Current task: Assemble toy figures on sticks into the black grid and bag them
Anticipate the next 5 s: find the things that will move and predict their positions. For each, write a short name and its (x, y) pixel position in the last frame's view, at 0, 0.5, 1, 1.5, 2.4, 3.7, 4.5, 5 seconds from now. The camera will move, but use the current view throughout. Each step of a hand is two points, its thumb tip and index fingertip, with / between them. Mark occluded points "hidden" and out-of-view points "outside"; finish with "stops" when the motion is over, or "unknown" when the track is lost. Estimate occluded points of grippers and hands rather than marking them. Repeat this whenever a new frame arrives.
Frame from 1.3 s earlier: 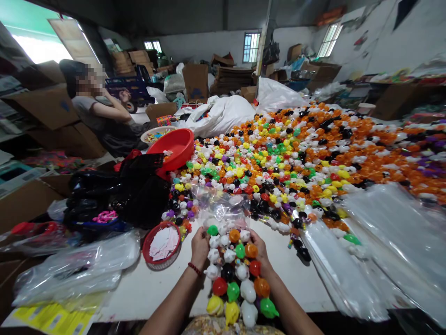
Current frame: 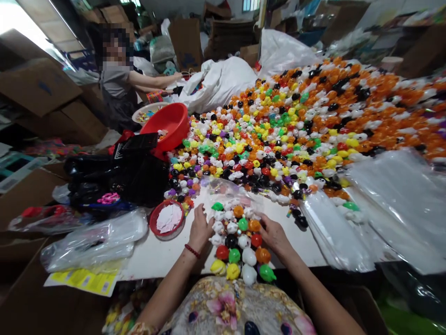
clear plastic bag: (230, 197) (236, 190) (229, 189) (230, 188) (230, 187) (227, 183) (235, 207) (239, 224)
left hand: (210, 219)/(207, 206) (211, 200)/(210, 203) (210, 201)/(207, 208) (209, 203)/(210, 201) (210, 202)/(209, 207) (209, 202)/(211, 207) (211, 236)/(211, 244) (215, 260)/(210, 273)
right hand: (255, 222)/(250, 214) (253, 201)/(253, 205) (253, 200)/(252, 204) (251, 199)/(249, 201) (251, 203)/(247, 206) (251, 191)/(247, 194) (267, 234)/(260, 236) (275, 263)/(268, 268)

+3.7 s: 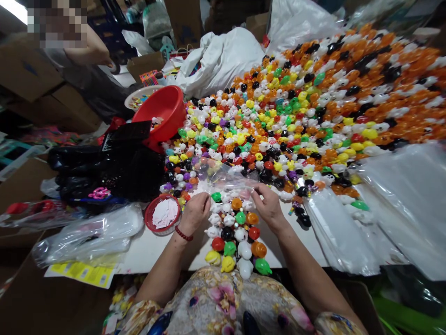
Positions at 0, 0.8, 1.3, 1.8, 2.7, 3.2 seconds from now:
clear plastic bag: (226, 180) (234, 208) (238, 225) (239, 232) (200, 206) (200, 208)
grid filled with colorful toy figures: (236, 234) (236, 234) (236, 234) (236, 234) (209, 199) (212, 199)
left hand: (207, 200)/(209, 205) (207, 239)/(207, 247) (210, 265)/(205, 278) (202, 297)/(199, 314) (147, 158)/(157, 165) (166, 211)/(164, 214)
right hand: (252, 190)/(249, 193) (268, 238)/(260, 241) (275, 270)/(267, 275) unknown

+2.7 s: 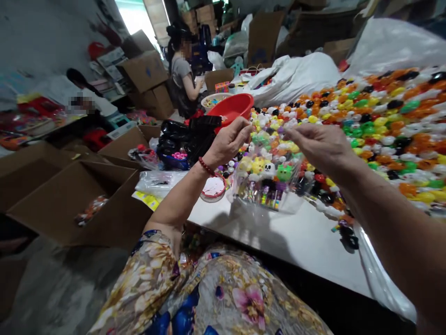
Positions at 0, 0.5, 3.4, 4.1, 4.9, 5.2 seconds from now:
clear plastic bag: (268, 172) (265, 175) (243, 207) stops
grid filled with colorful toy figures: (265, 179) (264, 180) (247, 209) (245, 203) stops
small white paper label: hidden hidden hidden (249, 244) (239, 215) (237, 207)
left hand: (250, 128)/(250, 136) (216, 185)/(213, 187) (206, 182)/(210, 176) (248, 242)/(238, 246) unknown
right hand: (283, 133)/(282, 142) (269, 137)/(271, 148) (252, 213)/(254, 219) (249, 202)/(250, 214) (216, 245)/(209, 233) (222, 241)/(214, 236)

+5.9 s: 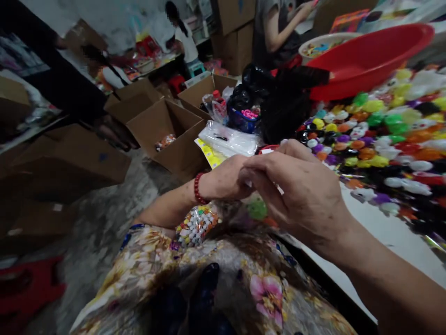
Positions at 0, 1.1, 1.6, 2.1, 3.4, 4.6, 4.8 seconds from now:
clear plastic bag: (255, 205) hidden hidden (212, 180) hidden hidden hidden
grid filled with colorful toy figures: (258, 208) hidden hidden (212, 181) hidden hidden hidden
black and orange toy figure on a stick: hidden hidden hidden hidden outside (371, 254) (372, 256)

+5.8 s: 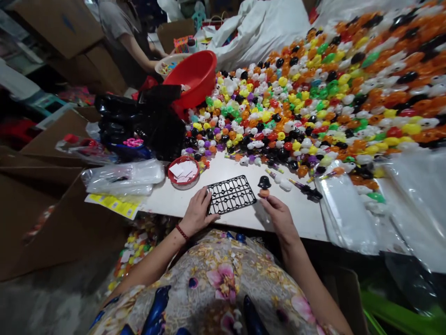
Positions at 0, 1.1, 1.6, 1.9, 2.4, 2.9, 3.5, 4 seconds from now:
black and orange toy figure on a stick: (264, 186) (222, 191) (221, 197) (216, 200) (206, 205) stops
white toy figure on a stick: (282, 181) (282, 181) (282, 181) (282, 181) (282, 181) (282, 181) (266, 178) (227, 177)
left hand: (216, 214)/(214, 196) (213, 207)/(213, 195) (212, 205)/(214, 198) (211, 206)/(213, 201) (209, 205)/(212, 201) (210, 205)/(212, 200) (212, 205)/(212, 198) (211, 204)/(209, 204)
right hand: (259, 199)/(258, 196) (223, 201)/(224, 200) (211, 204)/(212, 205) (211, 205)/(210, 205) (212, 208)/(206, 203) (250, 181)/(252, 174) (258, 190)/(266, 190) (219, 191)/(222, 191)

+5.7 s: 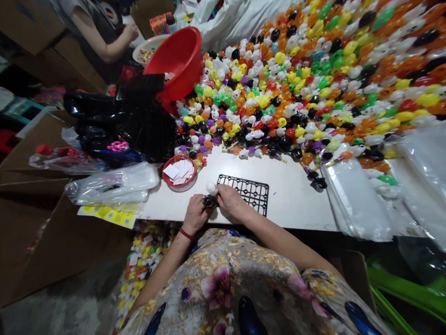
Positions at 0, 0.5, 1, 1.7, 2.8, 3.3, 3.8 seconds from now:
black toy figure on a stick: (317, 182) (317, 182) (324, 183) (240, 176) (212, 180) stops
right hand: (217, 195)/(213, 195) (214, 196)/(211, 194) (297, 172)/(303, 173) (227, 187)/(230, 186) (233, 178)/(229, 174) (271, 165)/(266, 164) (261, 155)/(255, 151)

